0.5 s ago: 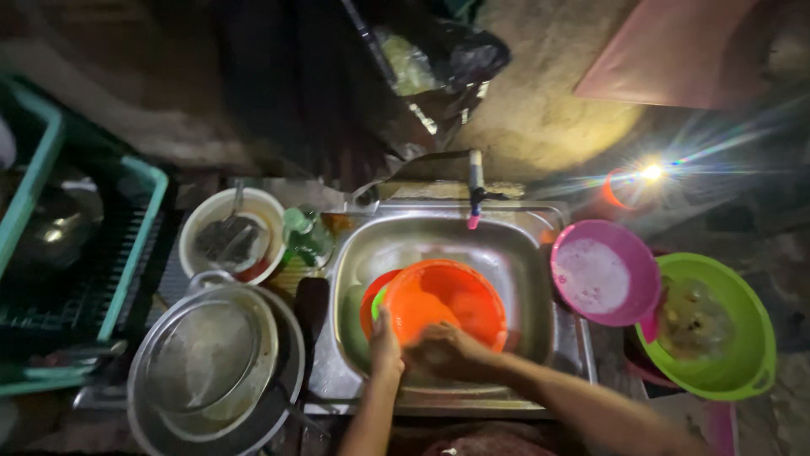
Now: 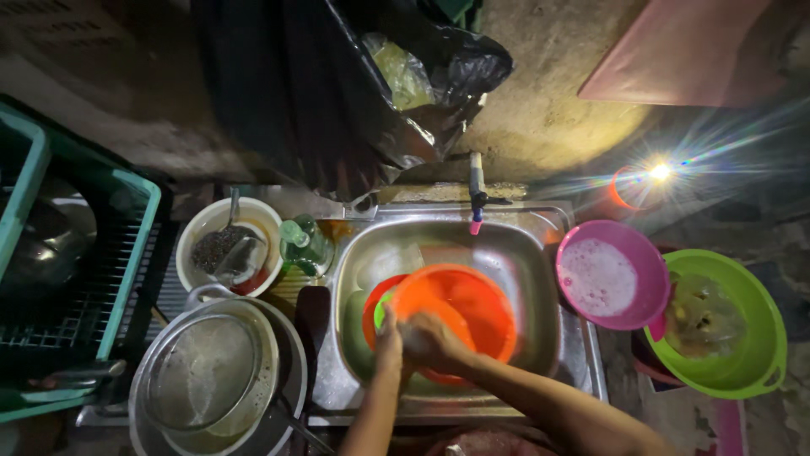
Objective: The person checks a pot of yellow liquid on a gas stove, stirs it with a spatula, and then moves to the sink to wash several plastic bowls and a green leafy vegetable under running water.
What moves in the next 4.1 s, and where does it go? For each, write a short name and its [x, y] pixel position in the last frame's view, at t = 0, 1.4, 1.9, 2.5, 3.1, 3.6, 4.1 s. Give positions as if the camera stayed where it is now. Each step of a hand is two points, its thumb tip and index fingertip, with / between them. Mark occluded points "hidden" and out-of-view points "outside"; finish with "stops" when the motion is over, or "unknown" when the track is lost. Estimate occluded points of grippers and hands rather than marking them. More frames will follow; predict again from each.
large orange plastic bowl: [453, 322] [426, 311] [422, 325] [424, 304] [425, 325] [429, 315] [433, 337]
dark soapy scrubbing sponge: hidden [434, 292] [423, 278] [422, 298] [468, 284] [456, 281] [452, 262]
left hand: [387, 304]/[401, 306] [413, 308]/[416, 296] [410, 305]/[413, 315] [373, 290]/[390, 283] [382, 283]/[395, 282] [384, 283]/[401, 280] [392, 300]/[404, 299]
right hand: [421, 346]/[414, 324] [428, 317]/[420, 298] [417, 301]/[430, 272] [404, 342]/[393, 315] [459, 286]/[458, 266] [444, 315]/[438, 289] [456, 254]/[440, 256]

